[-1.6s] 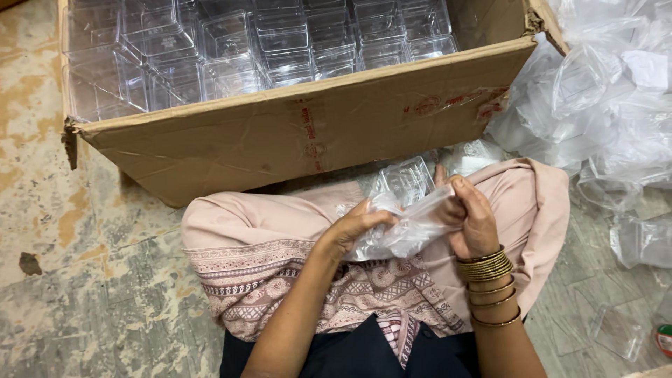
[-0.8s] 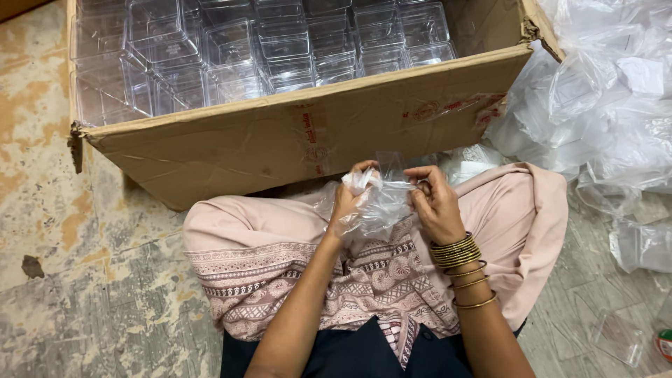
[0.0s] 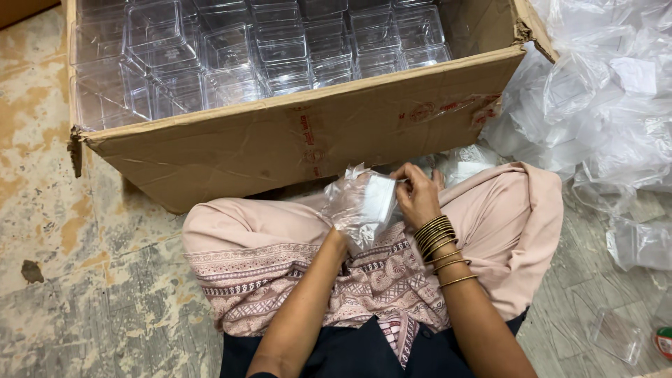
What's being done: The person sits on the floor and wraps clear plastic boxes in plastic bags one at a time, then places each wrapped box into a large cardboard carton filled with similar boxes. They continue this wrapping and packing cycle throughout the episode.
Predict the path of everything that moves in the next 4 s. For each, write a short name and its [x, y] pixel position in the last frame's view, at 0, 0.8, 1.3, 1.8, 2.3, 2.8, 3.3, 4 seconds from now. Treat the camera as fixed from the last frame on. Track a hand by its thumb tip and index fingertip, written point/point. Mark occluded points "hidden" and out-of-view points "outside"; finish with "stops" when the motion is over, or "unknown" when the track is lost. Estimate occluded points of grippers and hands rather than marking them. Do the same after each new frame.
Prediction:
bunch of clear plastic bags: [344, 202] [379, 205] [345, 194] [303, 191] [271, 201] [286, 193] [325, 203] [334, 210]
clear plastic box: [374, 202] [651, 63] hidden hidden hidden hidden hidden hidden
clear plastic box: hidden hidden hidden hidden [217, 76] [249, 53] [384, 190] [341, 187]
clear plastic bag: [370, 208] [650, 65] hidden hidden hidden hidden hidden hidden
left hand: [377, 178]/[380, 171] [374, 192]/[389, 178] [348, 172]/[350, 168] [310, 174]/[306, 175] [271, 184]/[270, 175] [290, 175]/[286, 174] [337, 194]/[340, 173] [349, 201]/[347, 185]
right hand: [401, 183]/[397, 178] outside/[671, 68] [406, 200]/[421, 155] [365, 218]/[376, 162] [231, 107]/[215, 61] [245, 86]/[249, 26] [391, 216]/[397, 178] [344, 199]/[343, 155]

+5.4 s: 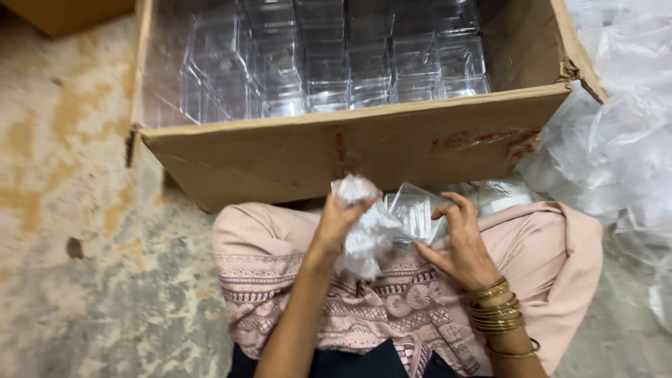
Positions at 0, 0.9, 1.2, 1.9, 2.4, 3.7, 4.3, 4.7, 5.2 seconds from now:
bunch of clear plastic bags: [363, 231] [399, 260] [399, 268] [400, 269] [403, 274] [401, 270] [401, 285] [354, 231] [367, 227]
clear plastic box: [418, 214] [422, 210] [422, 210] [422, 210] [422, 210] [422, 210] [422, 210] [425, 213] [402, 222]
clear plastic bag: hidden hidden hidden hidden hidden hidden [448, 263] [421, 227] [396, 228]
left hand: [374, 196]/[373, 191] [399, 234]/[406, 231] [406, 238]/[402, 232] [412, 241]/[407, 238] [408, 243]/[405, 248] [413, 241]/[404, 242] [422, 269]/[424, 262] [401, 231]/[396, 186] [390, 198]/[392, 201]
right hand: [416, 242]/[439, 209] [423, 242]/[418, 242] [423, 245]/[418, 238] [425, 246]/[424, 241] [435, 242]/[429, 240] [427, 245]/[425, 244] [486, 240]/[477, 221] [452, 220]/[445, 199] [432, 215]/[422, 197]

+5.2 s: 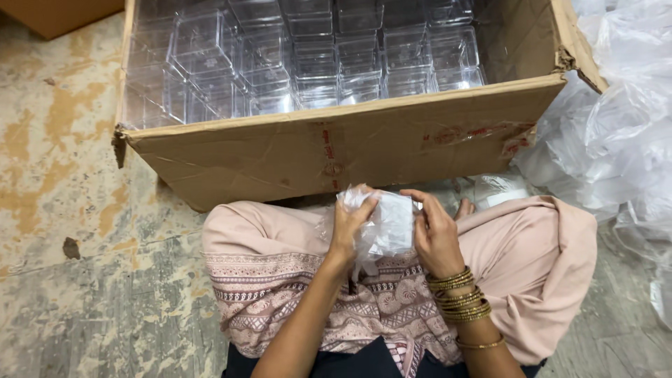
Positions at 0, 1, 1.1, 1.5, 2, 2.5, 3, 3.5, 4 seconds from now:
bunch of clear plastic bags: [355, 226] [366, 229] [368, 227] [374, 227] [375, 236] [379, 238] stops
clear plastic box: [388, 220] [601, 125] [653, 117] hidden hidden hidden hidden hidden hidden
clear plastic bag: [384, 227] [602, 126] [656, 113] hidden hidden hidden hidden hidden hidden
left hand: [378, 195]/[381, 198] [372, 201]/[388, 197] [368, 197]/[385, 196] [371, 201]/[386, 200] [386, 214]/[387, 202] [390, 215]/[385, 202] stops
right hand: [420, 213]/[410, 195] outside outside [448, 194]/[451, 174] [399, 223]/[402, 222] [408, 220]/[403, 221] stops

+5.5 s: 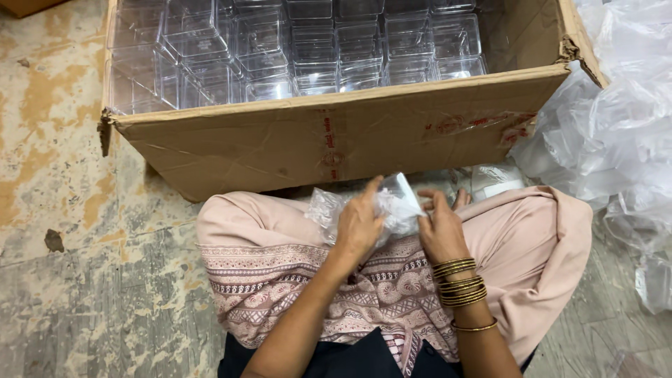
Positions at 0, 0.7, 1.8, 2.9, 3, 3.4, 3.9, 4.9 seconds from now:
bunch of clear plastic bags: [332, 212] [359, 208] [370, 216] [323, 197] [327, 199] [344, 198] stops
clear plastic box: [397, 202] [386, 212] hidden hidden hidden hidden hidden hidden
clear plastic box: hidden hidden hidden hidden [264, 36] [393, 202] [386, 206] hidden
left hand: [384, 209]/[379, 177] [380, 187]/[382, 189] [373, 199]/[375, 190] [319, 177]/[325, 175] [325, 174]/[331, 170] [336, 166]/[348, 170] [346, 175]/[348, 169] [335, 169]/[351, 168]
right hand: [423, 214]/[422, 194] [411, 202]/[408, 194] outside unknown

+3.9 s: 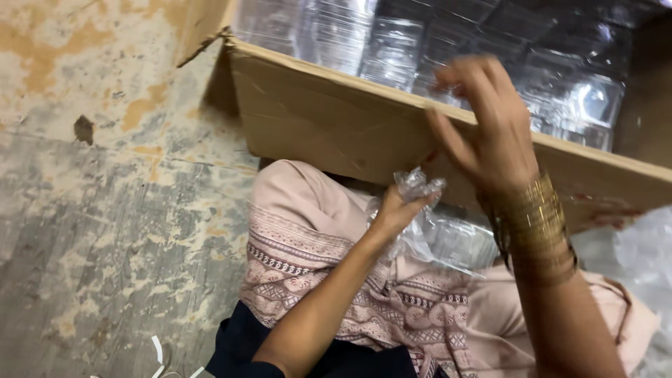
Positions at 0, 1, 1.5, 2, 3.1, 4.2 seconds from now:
bunch of clear plastic bags: [412, 210] [419, 216] [449, 243] [429, 242] [453, 269] [443, 297]
clear plastic box: hidden [482, 236] [499, 252] stops
left hand: [433, 195]/[433, 187] [430, 187]/[440, 190] [479, 242]/[469, 242] [475, 243]/[456, 249] [482, 251]/[468, 247] [469, 285]/[477, 285]
right hand: [431, 114]/[442, 92] [472, 266]/[505, 227] [477, 284]/[508, 256] [454, 290]/[483, 261] [495, 269]/[485, 266] [569, 293]/[555, 286]

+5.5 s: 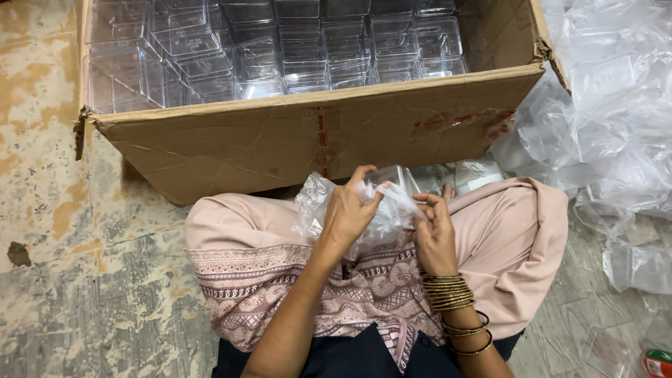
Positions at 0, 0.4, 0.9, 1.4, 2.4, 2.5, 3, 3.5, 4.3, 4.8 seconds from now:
bunch of clear plastic bags: [317, 206] [337, 209] [366, 210] [371, 204] [376, 210] [375, 210] [376, 230] [335, 208] [352, 201] [346, 194]
clear plastic box: hidden [407, 190] [407, 190] [407, 190] [407, 190] [407, 190] [407, 190] [404, 189] [381, 207] [375, 213]
clear plastic box: [393, 195] [383, 224] [424, 253] hidden hidden hidden hidden hidden hidden hidden
clear plastic bag: [388, 212] [377, 235] [424, 249] hidden hidden hidden hidden hidden hidden hidden
clear plastic bag: hidden hidden hidden hidden hidden hidden [421, 218] [399, 214] [377, 217] [375, 210]
left hand: [385, 189]/[373, 172] [375, 193]/[379, 197] [395, 205]/[398, 204] [370, 205]/[385, 184] [387, 202]/[381, 196] [387, 200]/[384, 195] [394, 217]/[387, 219] [389, 195]/[385, 168] [378, 186]/[382, 171] [378, 190]/[384, 183]
right hand: [415, 215]/[415, 196] [408, 213]/[400, 199] [477, 202]/[470, 202] [661, 58]/[660, 49] [397, 204]/[395, 203] [396, 205]/[394, 208] [441, 207]/[442, 190] [433, 204]/[430, 186] [407, 196]/[402, 179] [403, 210]/[404, 217]

